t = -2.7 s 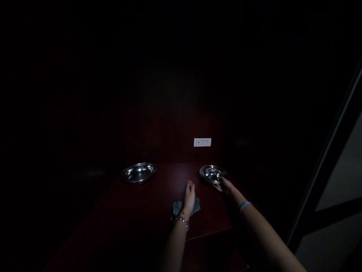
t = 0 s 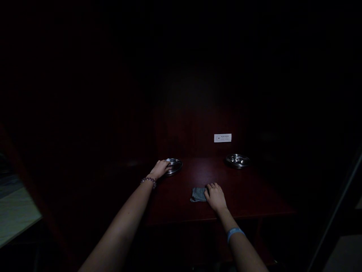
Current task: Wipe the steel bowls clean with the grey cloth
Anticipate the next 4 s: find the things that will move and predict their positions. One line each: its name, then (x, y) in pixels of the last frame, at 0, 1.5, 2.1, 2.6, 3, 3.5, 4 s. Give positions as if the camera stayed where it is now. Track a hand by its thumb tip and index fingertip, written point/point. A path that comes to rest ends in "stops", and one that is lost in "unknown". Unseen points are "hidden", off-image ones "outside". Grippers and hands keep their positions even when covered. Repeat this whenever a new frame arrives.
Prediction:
wide steel bowl: (171, 165) (206, 187) (202, 189) (202, 192) (203, 195) (205, 190) (202, 186)
grey cloth: (199, 194) hidden (241, 185) (221, 185) (222, 187) (228, 184) (224, 188)
left hand: (172, 167)/(171, 166) (203, 205)/(207, 204) (202, 206)/(204, 206) (203, 207)/(203, 208) (206, 207)/(205, 194) (192, 186)/(190, 186) (191, 187)/(188, 177)

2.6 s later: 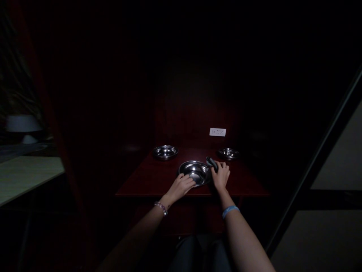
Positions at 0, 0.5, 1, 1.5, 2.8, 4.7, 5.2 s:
grey cloth: (212, 164) (213, 165) (219, 163) (216, 165) (195, 169) (183, 177) (193, 174)
left hand: (194, 185)/(194, 187) (197, 185)/(197, 175) (186, 169)/(183, 170) (184, 170)/(183, 162) (178, 164)/(182, 162) stops
right hand: (214, 167)/(214, 162) (214, 168)/(214, 162) (218, 168)/(220, 165) (213, 169)/(213, 167) (193, 176)/(195, 172) (181, 182)/(182, 178) (191, 180)/(193, 175)

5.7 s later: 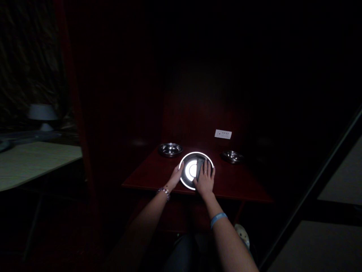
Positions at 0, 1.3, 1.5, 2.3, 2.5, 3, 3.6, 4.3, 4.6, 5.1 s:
grey cloth: (200, 168) (207, 164) (208, 166) (194, 167) (193, 167) (193, 167) (190, 169) (188, 171) (194, 167) (201, 166)
right hand: (196, 178)/(201, 164) (210, 166)/(209, 162) (211, 167)/(210, 162) (197, 175)/(194, 169) (196, 176)/(193, 169) (194, 178)/(193, 169) (188, 179)/(188, 169) (186, 178)/(186, 168) (188, 176)/(191, 164) (198, 177)/(199, 163)

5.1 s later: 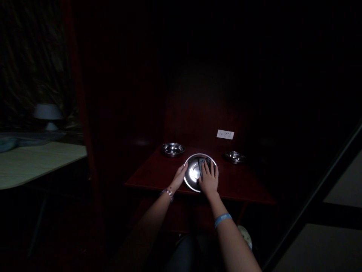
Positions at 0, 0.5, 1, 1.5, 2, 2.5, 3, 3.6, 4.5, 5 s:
wide steel bowl: (200, 172) (199, 171) (198, 169) (198, 169) (197, 169) (196, 168) (195, 168) (197, 169) (196, 167) (194, 164)
grey cloth: (204, 166) (204, 170) (199, 176) (192, 175) (189, 176) (186, 178) (196, 180) (203, 169) (195, 179) (217, 173)
left hand: (188, 163)/(192, 162) (186, 162)/(190, 161) (184, 162)/(188, 160) (184, 162)/(187, 160) (182, 162)/(185, 161) (182, 161)/(186, 160) (181, 160)/(185, 160) (185, 162)/(189, 161) (182, 161)/(186, 159) (179, 160)/(182, 158)
right hand: (200, 177)/(201, 164) (200, 178)/(203, 169) (194, 175)/(197, 178) (188, 179)/(188, 172) (181, 186)/(185, 173) (180, 193)/(182, 171) (194, 183)/(193, 179) (199, 178)/(200, 166) (200, 170)/(198, 171) (224, 171)/(220, 173)

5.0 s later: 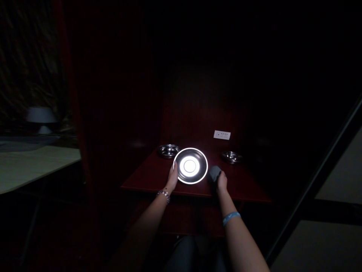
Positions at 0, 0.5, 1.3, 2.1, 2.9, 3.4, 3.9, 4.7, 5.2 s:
wide steel bowl: (191, 165) (189, 164) (190, 165) (195, 167) (196, 162) (198, 163) (202, 167) (200, 163) (197, 163)
grey cloth: (214, 174) (209, 176) (202, 173) (204, 178) (200, 174) (203, 174) (211, 172) (198, 175) (199, 174)
left hand: (176, 161)/(179, 159) (175, 161)/(177, 158) (175, 161)/(178, 159) (181, 164)/(182, 158) (193, 174)/(192, 171) (192, 175)/(192, 175) (193, 177)/(194, 175) (197, 178)/(197, 174) (194, 174)/(193, 168)
right hand: (221, 171)/(217, 173) (218, 165)/(207, 168) (202, 170)/(205, 168) (200, 176)/(202, 177) (198, 171)/(198, 172) (201, 171)/(202, 170) (209, 171)/(209, 170) (198, 171)/(198, 172) (198, 170)/(199, 171)

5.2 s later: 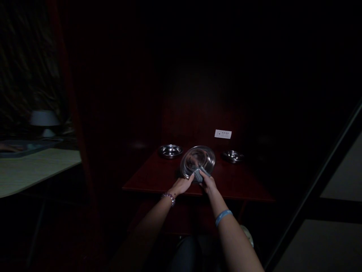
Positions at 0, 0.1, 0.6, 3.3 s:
grey cloth: (201, 174) (201, 174) (211, 173) (206, 173)
right hand: (199, 170)/(200, 171) (200, 170)/(201, 171) (209, 171)/(211, 170) (202, 170)/(203, 170)

